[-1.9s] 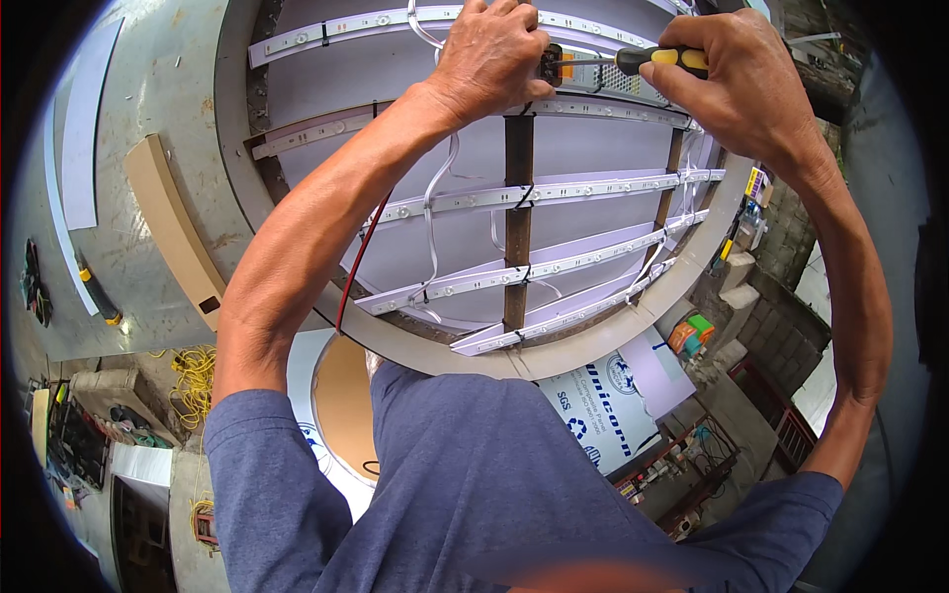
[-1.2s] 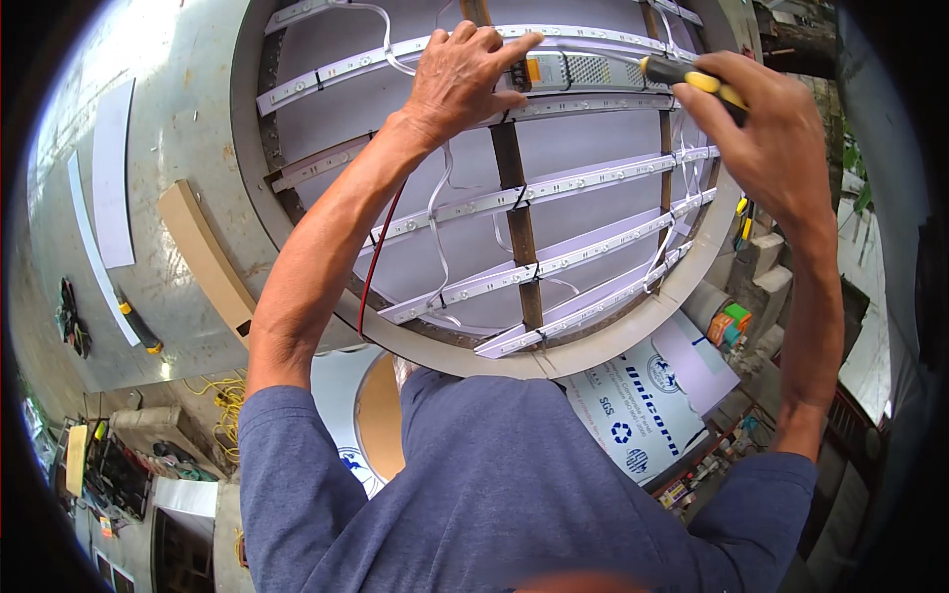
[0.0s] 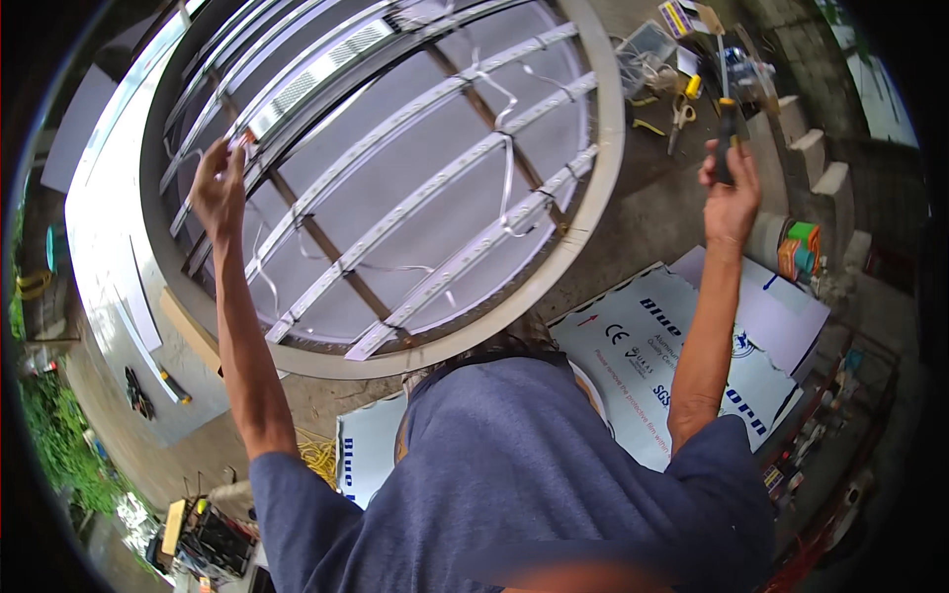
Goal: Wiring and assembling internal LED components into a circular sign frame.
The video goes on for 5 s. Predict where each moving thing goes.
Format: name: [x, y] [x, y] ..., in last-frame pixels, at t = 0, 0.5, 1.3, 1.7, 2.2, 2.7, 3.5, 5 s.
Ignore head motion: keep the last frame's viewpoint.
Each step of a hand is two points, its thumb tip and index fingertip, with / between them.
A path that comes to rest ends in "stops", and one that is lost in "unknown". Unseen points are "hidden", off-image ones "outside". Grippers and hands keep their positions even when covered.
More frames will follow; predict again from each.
black and yellow screwdriver: [725, 126] [634, 167] stops
red and black wire: [225, 316] [225, 316] [225, 316] [323, 369] [353, 403] [402, 422] [391, 509] [285, 239]
left hand: [242, 148]/[231, 144] outside [307, 381]/[287, 379] [341, 350]/[349, 346] [379, 430]/[393, 420] [341, 479]/[345, 468] [379, 546]/[374, 531] [308, 128]/[317, 142]
right hand: [734, 153]/[728, 134] [635, 181]/[641, 159] [612, 241]/[607, 240] [501, 355]/[485, 331] [381, 406]/[387, 425] [436, 427]/[459, 441] [427, 452]/[423, 443] [426, 119]/[411, 121]

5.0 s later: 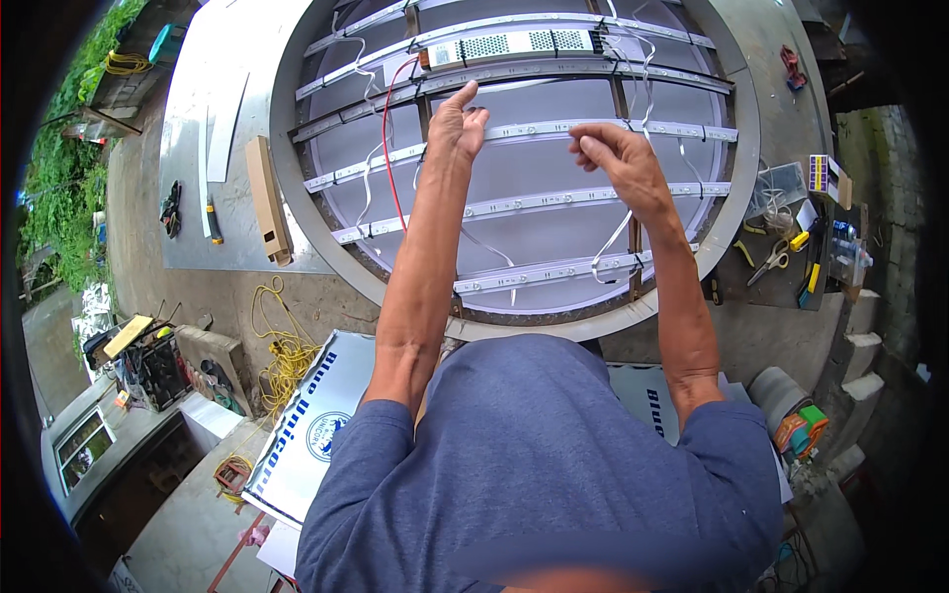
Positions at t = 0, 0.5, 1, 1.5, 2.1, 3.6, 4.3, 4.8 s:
left hand: [474, 82]/[470, 96] [463, 65]/[476, 65] [469, 60]/[478, 55] [461, 62]/[473, 70] [456, 65]/[472, 67] [477, 74]/[485, 75] [496, 93]/[496, 81] [493, 85]/[497, 74]
right hand: [583, 141]/[569, 135] [585, 117]/[574, 113] [587, 134]/[576, 131] [714, 195]/[705, 178] [733, 202]/[731, 198] [746, 205]/[747, 206] [751, 203]/[747, 186] [748, 207]/[746, 196]

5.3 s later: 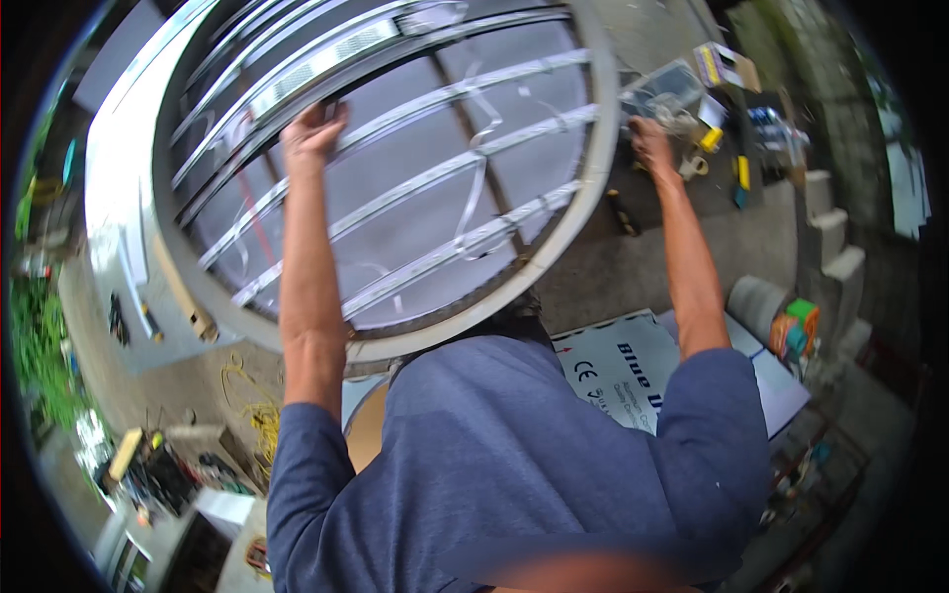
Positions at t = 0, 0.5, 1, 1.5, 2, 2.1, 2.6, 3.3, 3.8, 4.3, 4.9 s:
clear plastic bag of zip ties: [663, 92] [663, 92] [663, 92] [663, 92] [663, 92] [668, 100] [657, 92] [668, 102] [669, 107] stops
white electrical cord: [672, 113] [672, 113] [672, 113] [661, 101] [675, 86] stops
left hand: [312, 103]/[314, 94] [306, 99]/[309, 99] [287, 112]/[293, 103] [304, 99]/[311, 120] [380, 63]/[380, 52] [500, 77]/[503, 67] [642, 167]/[634, 151] [616, 148]/[601, 131] [649, 130]/[625, 139] [629, 122]/[625, 125] [644, 119]/[637, 119]
right hand: [635, 131]/[630, 125] [645, 133]/[639, 122] [638, 134]/[633, 119] [673, 111]/[667, 106] [647, 134]/[641, 125] [648, 130]/[642, 123] [634, 125]/[631, 119] [649, 125]/[646, 121] [661, 120]/[662, 118] [653, 135]/[655, 131] [651, 133]/[654, 126]

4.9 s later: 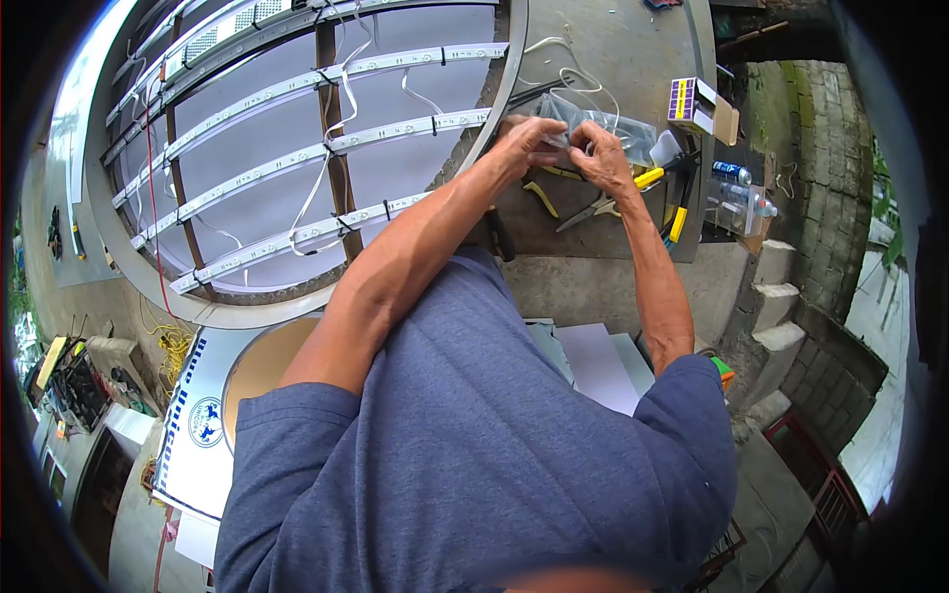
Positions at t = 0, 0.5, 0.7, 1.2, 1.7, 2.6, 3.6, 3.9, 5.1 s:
clear plastic bag of zip ties: [601, 127] [582, 124] [581, 130] [581, 130] hidden hidden hidden hidden hidden
black zip tie: [572, 145] [632, 109] [658, 113] [482, 121] [284, 161] [233, 57] outside [209, 6] [226, 47]
left hand: [560, 130]/[555, 129] [548, 138]/[536, 143] [577, 190]/[567, 168] [463, 147]/[469, 137] [270, 183]/[286, 171] [213, 121]/[231, 111] [219, 66]/[224, 64] [217, 69]/[223, 66] [201, 71]/[227, 53]
right hand: [565, 147]/[573, 141] [683, 118]/[682, 117] [730, 130]/[724, 127] [540, 120]/[556, 58] [301, 149]/[282, 136] [212, 40]/[212, 39] outside outside [225, 35]/[227, 34]

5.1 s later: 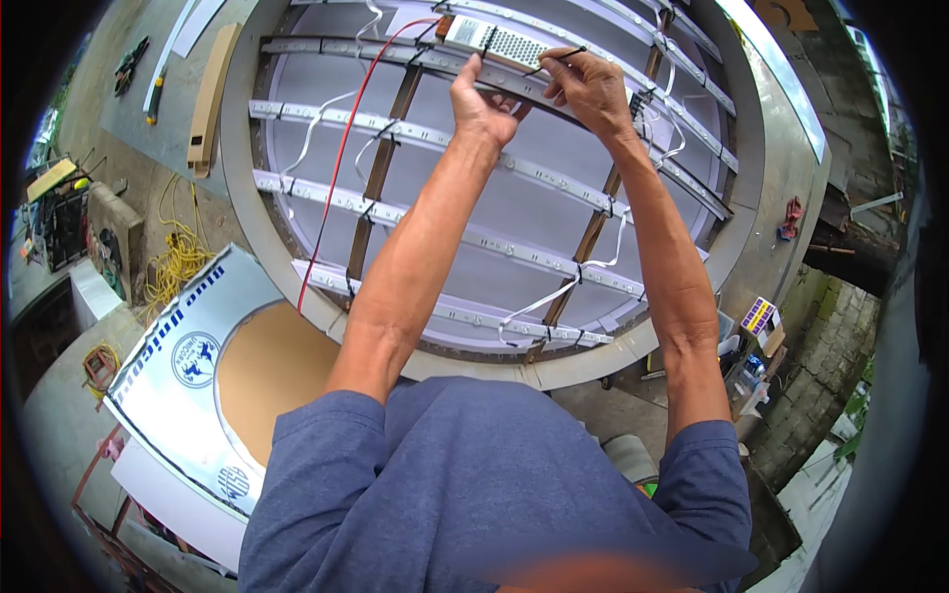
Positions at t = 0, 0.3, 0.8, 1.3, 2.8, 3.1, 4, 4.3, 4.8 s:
black zip tie: [534, 71] [531, 78] [508, 101] [500, 90] [516, 74] [523, 81] [522, 79] [510, 76] [512, 63]
left hand: [473, 57]/[500, 57] [470, 63]/[506, 79] [506, 116]/[494, 120] [496, 56]/[500, 63] [479, 74]/[486, 64] [475, 75]/[485, 66] [482, 75]/[492, 66] [476, 72]/[487, 63] [510, 70]/[504, 47]
right hand: [546, 62]/[541, 57] [544, 65]/[542, 63] [538, 56]/[534, 62] [533, 62]/[522, 67] [529, 63]/[521, 62] [535, 64]/[531, 63] [531, 59]/[531, 73] [521, 56]/[521, 70] [511, 61]/[512, 65]

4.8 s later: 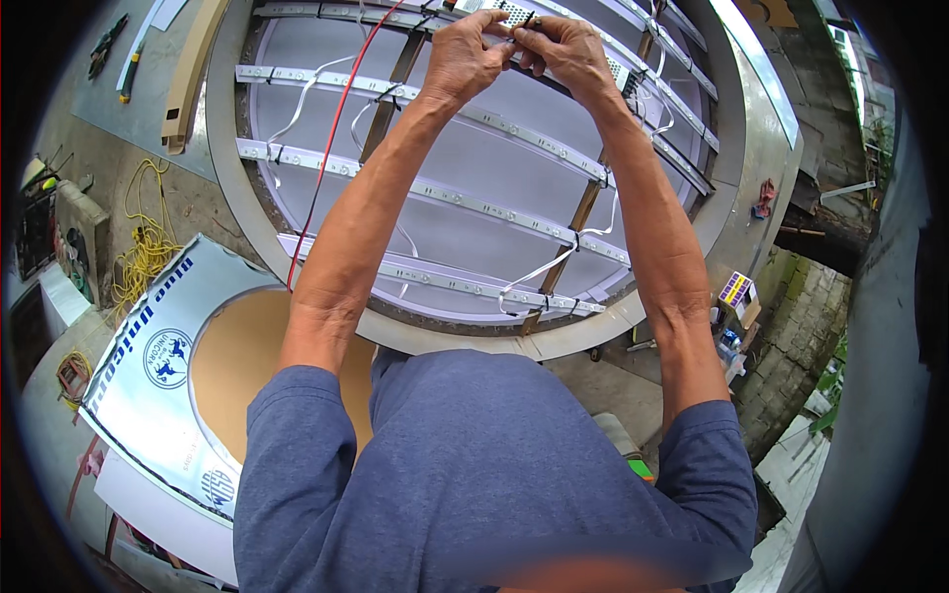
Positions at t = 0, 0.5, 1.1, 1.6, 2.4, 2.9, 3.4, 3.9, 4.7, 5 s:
black zip tie: [515, 36] [508, 29] [509, 22] [507, 19] [504, 19] [499, 11] [506, 25] [510, 21] [507, 33] [504, 35]
left hand: [513, 42]/[507, 20] [496, 30]/[496, 24] [502, 28]/[504, 29] [500, 27]/[505, 28] [495, 26]/[503, 29] [499, 22]/[502, 17] [502, 16]/[506, 14] [504, 25]/[505, 14] [496, 53]/[494, 44] [495, 56]/[492, 42]
right hand: [514, 33]/[512, 37] [513, 22]/[511, 22] [511, 12]/[507, 9] [510, 14]/[504, 5] [508, 17]/[501, 6] [513, 29]/[509, 23] [511, 1]/[512, 10] outside/[527, 2] outside outside/[533, 1]

